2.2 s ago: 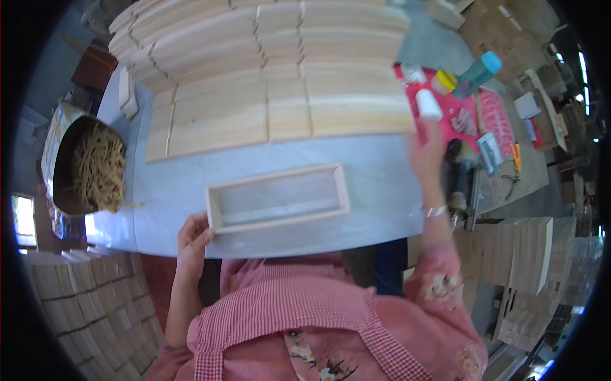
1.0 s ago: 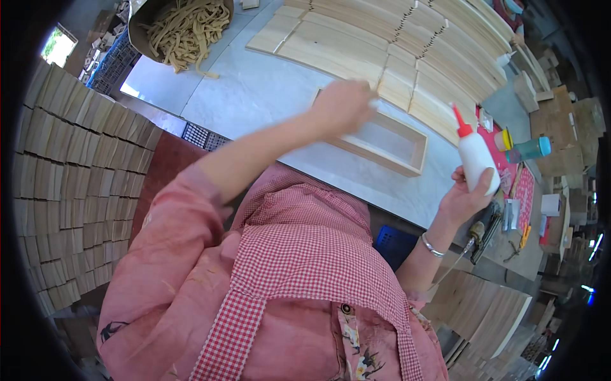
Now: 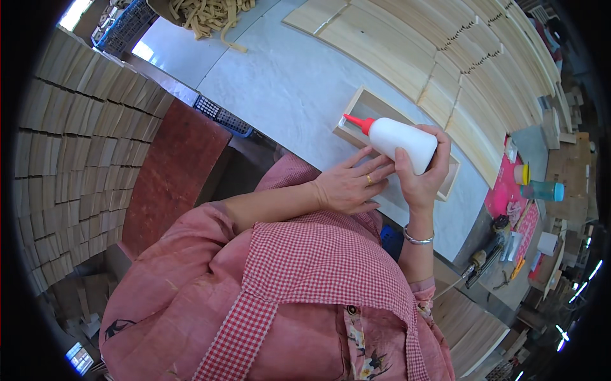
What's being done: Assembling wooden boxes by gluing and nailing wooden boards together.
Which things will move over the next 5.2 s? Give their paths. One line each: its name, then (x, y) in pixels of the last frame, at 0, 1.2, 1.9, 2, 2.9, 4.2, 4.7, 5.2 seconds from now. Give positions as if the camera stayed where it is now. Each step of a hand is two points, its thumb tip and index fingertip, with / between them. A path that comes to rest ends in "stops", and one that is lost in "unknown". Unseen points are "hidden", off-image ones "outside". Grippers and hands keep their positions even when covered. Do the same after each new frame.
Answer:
white glue bottle with red nozzle: (398, 142) (453, 163) (480, 201) (480, 204) (461, 236) (398, 171) (432, 204) (458, 235)
right hand: (397, 151)/(423, 128) (447, 167)/(472, 159) (474, 203)/(495, 202) (475, 205)/(496, 205) (453, 236)/(473, 235) (394, 178)/(422, 163) (431, 210)/(454, 201) (457, 239)/(474, 236)

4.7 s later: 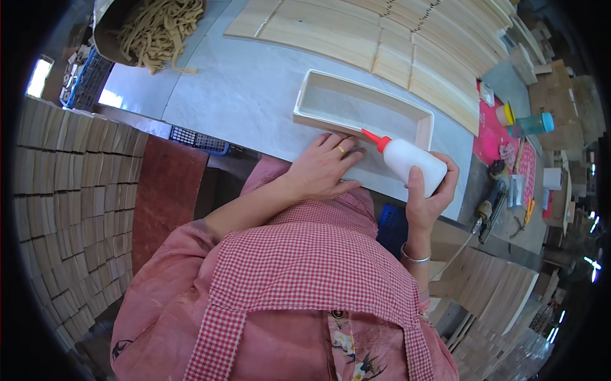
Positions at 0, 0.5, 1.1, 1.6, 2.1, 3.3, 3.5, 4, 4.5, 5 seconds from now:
white glue bottle with red nozzle: (411, 164) (451, 189) (479, 179) (491, 123) stops
thin flat wooden panel: hidden hidden hidden hidden hidden (488, 165) (377, 119) (358, 105) (354, 108) (367, 112)
left hand: (359, 182)/(362, 151) (356, 181)/(360, 150) (347, 180)/(351, 151) (336, 181)/(342, 152) (324, 168)/(329, 142) (298, 144)/(299, 133) (287, 127)/(283, 114) (295, 119)/(290, 107) (292, 118)/(288, 113) (288, 118)/(285, 112)
right hand: (413, 171)/(436, 155) (452, 194)/(470, 187) (478, 184)/(490, 186) (494, 126)/(499, 131) (509, 174)/(509, 173) (462, 217)/(494, 194) (425, 173)/(431, 122) (410, 142)/(398, 96) (401, 143)/(391, 100) (431, 138)/(434, 121)

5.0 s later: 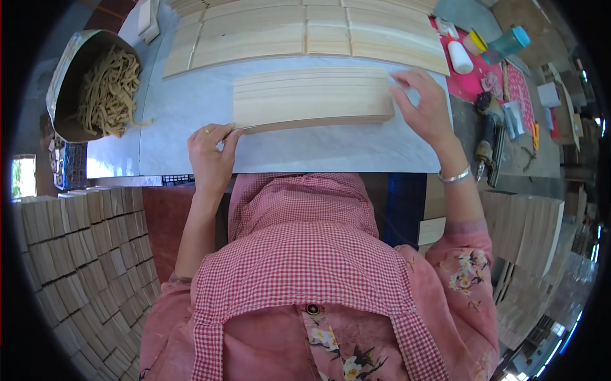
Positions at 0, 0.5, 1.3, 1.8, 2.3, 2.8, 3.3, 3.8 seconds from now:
left hand: (239, 133)/(235, 129) (235, 132)/(231, 129) (254, 122)/(246, 106) (354, 124)/(349, 97) (351, 124)/(345, 99) (347, 125)/(341, 101) (354, 126)/(349, 103) (357, 120)/(347, 102)
right hand: (390, 97)/(387, 78) (397, 120)/(397, 119) (395, 104)/(395, 100) (375, 86)/(378, 80) (373, 87)/(376, 85) (462, 80)/(462, 82) (489, 79)/(492, 79) (478, 139)/(487, 131)

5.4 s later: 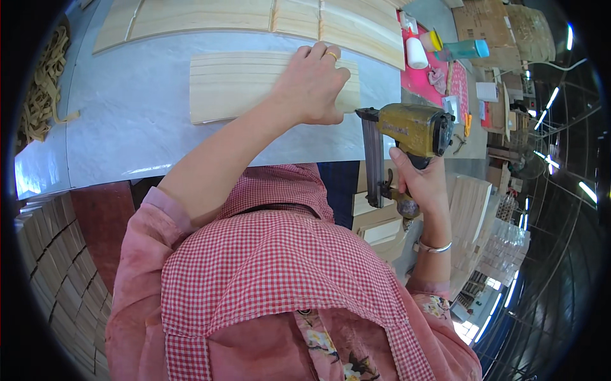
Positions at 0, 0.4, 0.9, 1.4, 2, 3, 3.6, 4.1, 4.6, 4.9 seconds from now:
thin flat wooden panel: (274, 87) (276, 87) (276, 87) (277, 88) (276, 88) (302, 84) (313, 83) (302, 82) (300, 78) (300, 75)
yellow and black pneumatic nail gun: (409, 138) (413, 120) (411, 113) (411, 100) (410, 73) (412, 120) (395, 130) (399, 123) (328, 128) (327, 131)
left hand: (335, 104)/(335, 77) (336, 104)/(333, 82) (335, 104)/(333, 82) (336, 105)/(335, 83) (335, 107)/(334, 85) (249, 105)/(260, 62) (264, 104)/(267, 64) (252, 107)/(251, 70) (249, 112)/(245, 71) (250, 110)/(245, 70)
right hand: (395, 150)/(398, 154) (402, 129)/(405, 135) (399, 122)/(402, 130) (405, 114)/(409, 119) (400, 86)/(405, 89) (404, 137)/(410, 137) (381, 145)/(387, 147) (380, 142)/(388, 143) (319, 157)/(333, 137) (313, 161)/(327, 150)

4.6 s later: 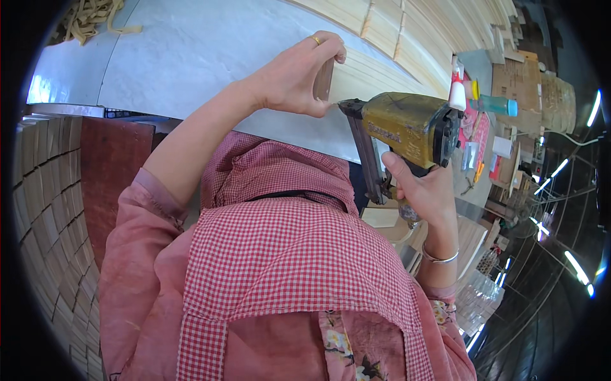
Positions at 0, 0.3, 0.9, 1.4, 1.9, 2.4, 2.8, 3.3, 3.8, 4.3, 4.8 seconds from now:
rectangular wooden box frame: (368, 99) (371, 98) (377, 96) (370, 91) (371, 95) (371, 95) (375, 97) (373, 98) (374, 95) (216, 40) (161, 55)
thin flat wooden panel: (382, 86) (383, 84) (382, 80) (378, 76) (383, 82) (383, 82) (385, 93) (385, 94) (387, 93) (225, 41) (164, 63)
yellow and black pneumatic nail gun: (401, 136) (399, 137) (395, 95) (398, 76) (404, 45) (445, 53) (463, 88) (460, 86) (476, 108) (450, 158) (457, 173)
left hand: (322, 98)/(337, 61) (324, 97)/(338, 60) (324, 104)/(350, 43) (318, 89)/(310, 26) (293, 82)/(290, 40) (317, 85)/(319, 57) (365, 115)/(375, 87) (367, 114)/(374, 88) (366, 112)/(375, 84) (188, 64)/(198, 53) (211, 121)/(201, 101)
right hand: (386, 158)/(396, 146) (380, 160)/(389, 154) (384, 126)/(393, 123) (392, 115)/(405, 100) (401, 80)/(411, 78) (432, 84)/(438, 81) (444, 107)/(445, 104) (437, 107)/(437, 107) (451, 118)/(451, 123) (440, 169)/(453, 162) (432, 132)/(442, 126)

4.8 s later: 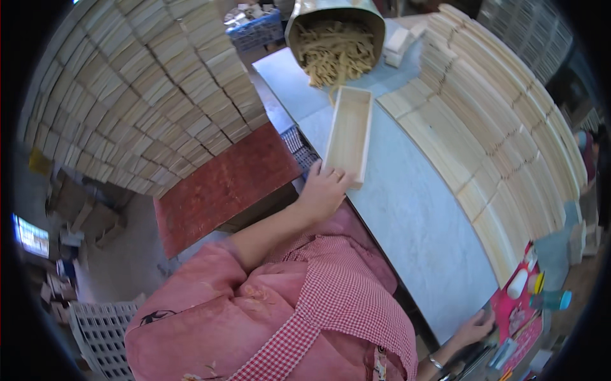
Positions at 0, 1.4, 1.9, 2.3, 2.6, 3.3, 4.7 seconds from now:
long grooved foldable wooden strip: (456, 184) (456, 184) (456, 184) (454, 187) (443, 191) (478, 199) (418, 212)
right hand: (479, 313)/(491, 311) (404, 249)/(412, 236) (400, 245)/(406, 235) (479, 261)/(488, 250) (473, 274)/(479, 266) (473, 279)/(479, 270) (414, 235)/(421, 234)

